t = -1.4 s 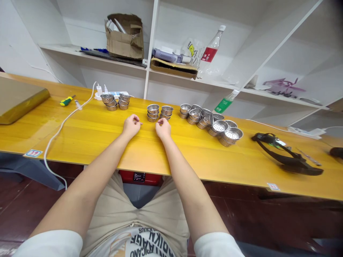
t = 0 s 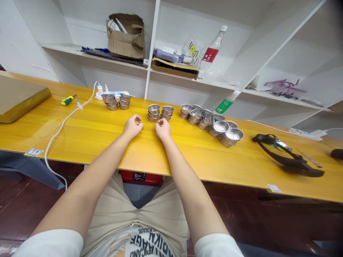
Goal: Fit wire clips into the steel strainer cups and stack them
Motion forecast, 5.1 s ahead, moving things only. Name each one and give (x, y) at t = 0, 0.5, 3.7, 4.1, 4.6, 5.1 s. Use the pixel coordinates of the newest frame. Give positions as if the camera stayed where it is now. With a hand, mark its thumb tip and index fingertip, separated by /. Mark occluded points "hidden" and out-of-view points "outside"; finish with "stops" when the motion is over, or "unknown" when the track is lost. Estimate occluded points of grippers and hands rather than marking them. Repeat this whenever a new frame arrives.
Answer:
steel strainer cup: (154, 109) (154, 109) (154, 109) (154, 109) (154, 109) (156, 100)
left hand: (141, 125)/(140, 121) (139, 125)/(141, 121) outside (130, 137)/(117, 148) (141, 116)/(136, 124) (142, 116)/(137, 124)
right hand: (158, 124)/(158, 124) (158, 124)/(158, 123) (156, 124)/(156, 124) (168, 135)/(169, 135) (152, 112)/(153, 108) (153, 106)/(152, 106)

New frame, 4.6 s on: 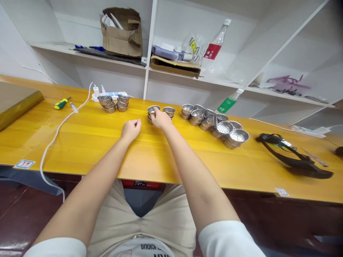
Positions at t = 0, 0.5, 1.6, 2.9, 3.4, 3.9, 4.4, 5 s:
steel strainer cup: (153, 110) (156, 100) (143, 127) (144, 131) (143, 129) (138, 124) (132, 126) (133, 125)
left hand: (140, 118)/(136, 127) (141, 119)/(136, 128) (145, 121)/(144, 120) (142, 120)/(146, 124) (139, 116)/(144, 122) (140, 118)/(138, 120) (127, 120)/(130, 122) (139, 124)/(132, 118)
right hand: (152, 114)/(153, 109) (153, 107)/(151, 108) (146, 124)/(150, 124) (148, 124)/(154, 130) (149, 123)/(154, 129) (160, 116)/(159, 123) (151, 127)/(148, 129) (149, 132)/(148, 133)

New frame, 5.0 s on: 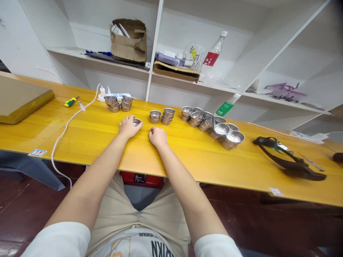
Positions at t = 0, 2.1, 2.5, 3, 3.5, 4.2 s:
steel strainer cup: (155, 114) (138, 120) (140, 122) (142, 125) (143, 126) (137, 120)
right hand: (151, 131)/(150, 132) (139, 129)/(138, 127) (144, 126)/(143, 127) (147, 118)/(148, 125) (147, 118)/(153, 130) (159, 113)/(158, 125)

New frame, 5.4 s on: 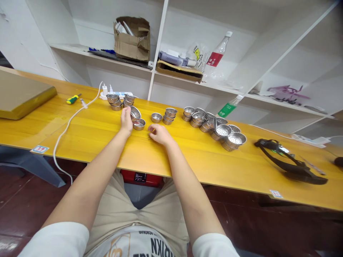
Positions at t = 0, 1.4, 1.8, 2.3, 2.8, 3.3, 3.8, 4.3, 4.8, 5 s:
steel strainer cup: (139, 125) (139, 125) (139, 125) (139, 125) (140, 125) (137, 123) (135, 122) (132, 121) stops
steel strainer cup: (135, 114) (135, 115) (137, 118) (141, 121) (140, 120) (137, 118) (134, 116) stops
steel strainer cup: (156, 118) (156, 118) (156, 118) (156, 118) (156, 118) (156, 117) (153, 114) (145, 122) (147, 124) (147, 124)
left hand: (128, 105)/(131, 108) (134, 108)/(133, 111) (132, 113)/(136, 114) (137, 115)/(139, 116) (144, 125)/(140, 113) (142, 123)/(135, 109) (143, 118)/(139, 106) (144, 112)/(149, 118) (147, 117)/(148, 120) (146, 116)/(147, 120)
right hand: (150, 134)/(148, 132) (152, 131)/(151, 133) (152, 131)/(151, 132) (152, 131)/(151, 133) (152, 131)/(151, 131) (154, 122)/(155, 115) (153, 122)/(152, 120) (145, 131)/(146, 128) (150, 131)/(148, 124) (150, 131)/(146, 124)

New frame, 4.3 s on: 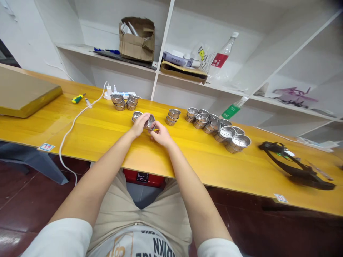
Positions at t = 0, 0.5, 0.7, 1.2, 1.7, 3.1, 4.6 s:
steel strainer cup: (150, 122) (151, 124) (151, 125) (151, 126) (151, 129) (151, 124) (143, 116)
left hand: (148, 112)/(153, 118) (151, 117)/(152, 120) (150, 117)/(151, 121) (151, 118)/(151, 121) (155, 121)/(153, 124) (151, 117)/(151, 120) (137, 106)/(142, 109)
right hand: (149, 131)/(150, 128) (153, 131)/(151, 125) (154, 132)/(150, 124) (154, 131)/(151, 125) (153, 133)/(151, 127) (160, 116)/(164, 129) (156, 135)/(151, 123)

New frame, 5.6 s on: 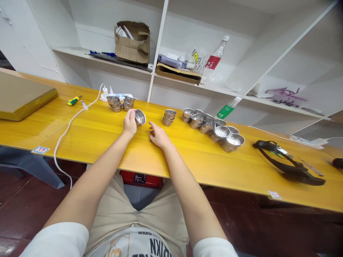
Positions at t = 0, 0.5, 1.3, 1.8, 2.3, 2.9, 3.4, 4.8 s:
steel strainer cup: (139, 117) (140, 117) (140, 118) (139, 118) (140, 117) (134, 111) (134, 112) (137, 112)
curved wire clip: (150, 139) (151, 134) (153, 133) (155, 136) stops
left hand: (134, 108)/(137, 112) (134, 108)/(138, 113) (135, 108)/(139, 113) (133, 108)/(138, 113) (134, 108)/(137, 112) (143, 116)/(130, 106) (140, 117)/(130, 108) (140, 122)/(132, 111)
right hand: (152, 135)/(148, 123) (154, 134)/(149, 132) (157, 134)/(153, 133) (156, 137)/(153, 134) (156, 133)/(155, 133) (160, 130)/(158, 129) (159, 130)/(158, 130) (165, 123)/(168, 120)

